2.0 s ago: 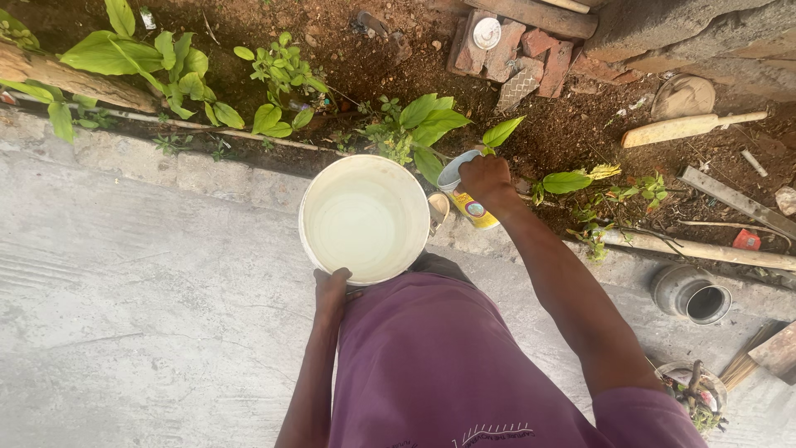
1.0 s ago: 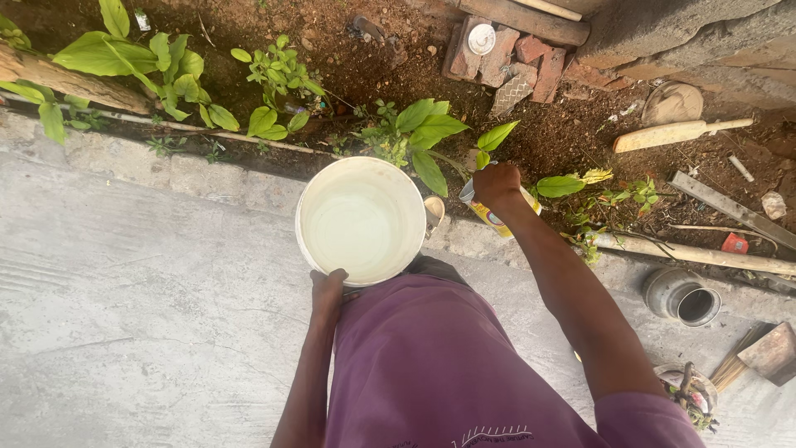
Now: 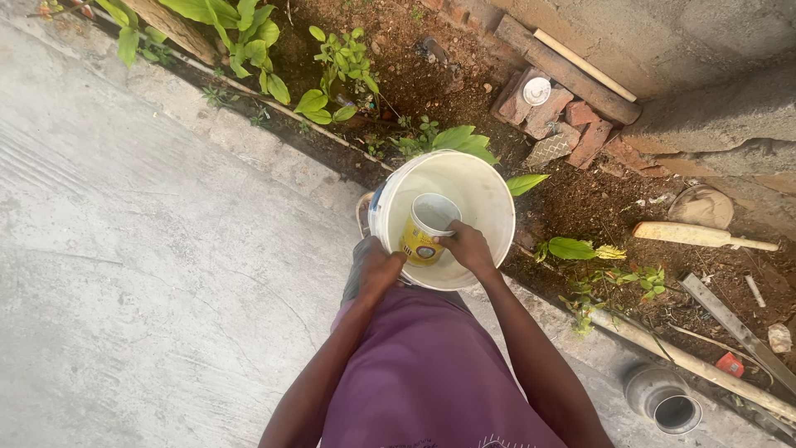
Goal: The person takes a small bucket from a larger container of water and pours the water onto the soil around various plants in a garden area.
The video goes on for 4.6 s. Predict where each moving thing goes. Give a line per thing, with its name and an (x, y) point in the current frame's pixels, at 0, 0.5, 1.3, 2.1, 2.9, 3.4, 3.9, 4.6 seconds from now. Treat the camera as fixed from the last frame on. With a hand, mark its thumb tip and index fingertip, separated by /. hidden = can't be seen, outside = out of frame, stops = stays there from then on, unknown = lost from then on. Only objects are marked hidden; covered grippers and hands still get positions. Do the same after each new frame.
large white plastic bucket: (444, 219) (429, 224) (292, 154) (271, 153) (250, 127) (254, 128) (260, 134) (262, 138)
small yellow-labelled bucket: (429, 228) (400, 226) (312, 162) (285, 149) (268, 110) (347, 100) (363, 140) (367, 146)
left hand: (402, 255)/(387, 247) (374, 242)/(361, 231) (232, 175)/(232, 169) (211, 183)/(213, 175) (197, 159)/(198, 156) (202, 160)/(202, 159) (209, 166)/(207, 164) (208, 170)/(206, 168)
right hand: (435, 241)/(447, 237) (410, 220)/(427, 225) (306, 171)/(326, 173) (280, 158)/(298, 157) (266, 146)/(284, 140) (340, 133)/(361, 126) (352, 149)/(370, 138) (355, 154)/(375, 146)

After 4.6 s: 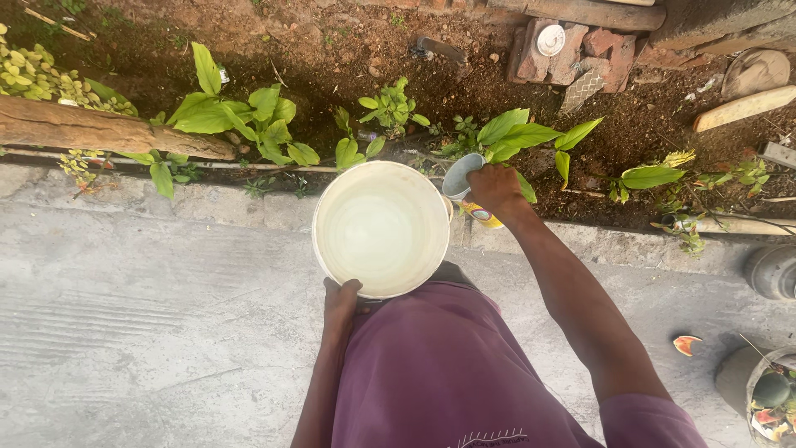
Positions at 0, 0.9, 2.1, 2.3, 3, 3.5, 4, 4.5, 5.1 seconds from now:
large white plastic bucket: (381, 229) (382, 230) (377, 230) (377, 230) (382, 228) (388, 228) (394, 241) (378, 242) (372, 232)
small yellow-labelled bucket: (474, 190) (476, 186) (487, 189) (497, 197) (483, 173) (389, 220) (394, 240) (377, 228) (453, 199)
left hand: (356, 282)/(344, 277) (357, 282)/(346, 276) (352, 283)/(335, 278) (352, 282)/(337, 275) (356, 279)/(339, 274) (360, 280)/(340, 274) (366, 295)/(347, 283) (355, 298)/(336, 289) (350, 286)/(331, 279)
right hand: (466, 202)/(480, 186) (467, 199)/(482, 180) (469, 195)/(483, 176) (474, 198)/(490, 179) (484, 191)/(501, 176) (407, 249)/(416, 233) (391, 225)/(407, 217) (388, 251)/(395, 236) (464, 241)/(480, 228)

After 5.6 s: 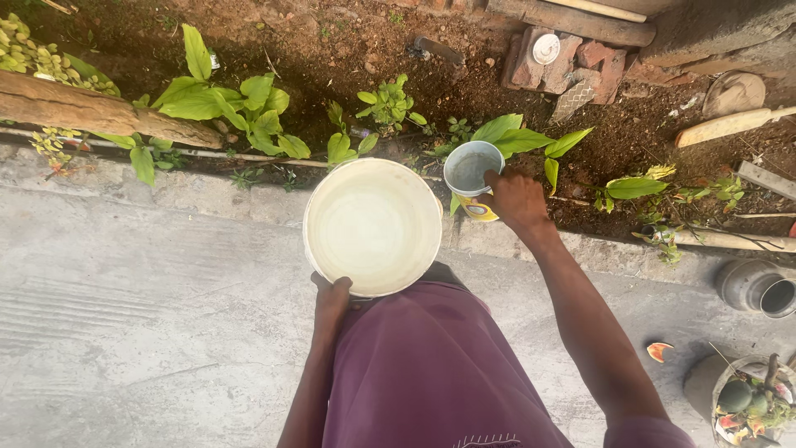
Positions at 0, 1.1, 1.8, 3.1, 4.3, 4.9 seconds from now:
small yellow-labelled bucket: (475, 178) (478, 189) (486, 189) (492, 202) (475, 191) (379, 232)
left hand: (346, 279)/(330, 271) (345, 281)/(327, 274) (346, 280)/(325, 273) (345, 280)/(324, 274) (350, 285)/(329, 278) (365, 291)/(347, 283)
right hand: (478, 199)/(494, 183) (472, 195)/(484, 180) (476, 195)/(490, 179) (477, 206)/(495, 191) (478, 206)/(491, 190) (405, 254)/(409, 236)

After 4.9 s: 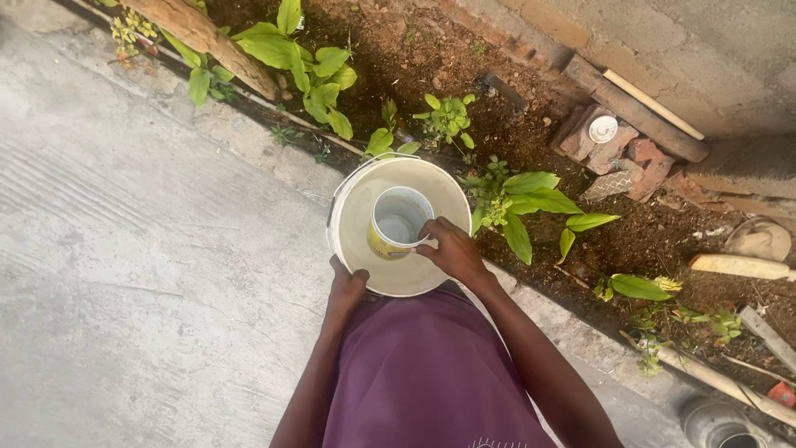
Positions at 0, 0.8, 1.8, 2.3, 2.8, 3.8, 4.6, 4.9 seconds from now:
large white plastic bucket: (400, 227) (407, 238) (199, 233) (180, 222) (179, 202) (130, 144) (140, 135) (139, 133)
small yellow-labelled bucket: (399, 221) (401, 231) (218, 219) (182, 215) (188, 193) (141, 123) (204, 113) (219, 123)
left hand: (364, 271)/(349, 257) (364, 289)/(345, 262) (137, 260)/(142, 231) (118, 251)/(120, 225) (113, 229)/(115, 209) (73, 150)/(75, 137) (83, 149)/(81, 139) (82, 147)/(80, 137)
right hand: (415, 250)/(425, 236) (409, 216)/(421, 222) (221, 247)/(230, 238) (185, 245)/(195, 235) (187, 226)/(200, 218) (131, 148)/(153, 149) (192, 116)/(223, 113) (206, 121)/(236, 121)

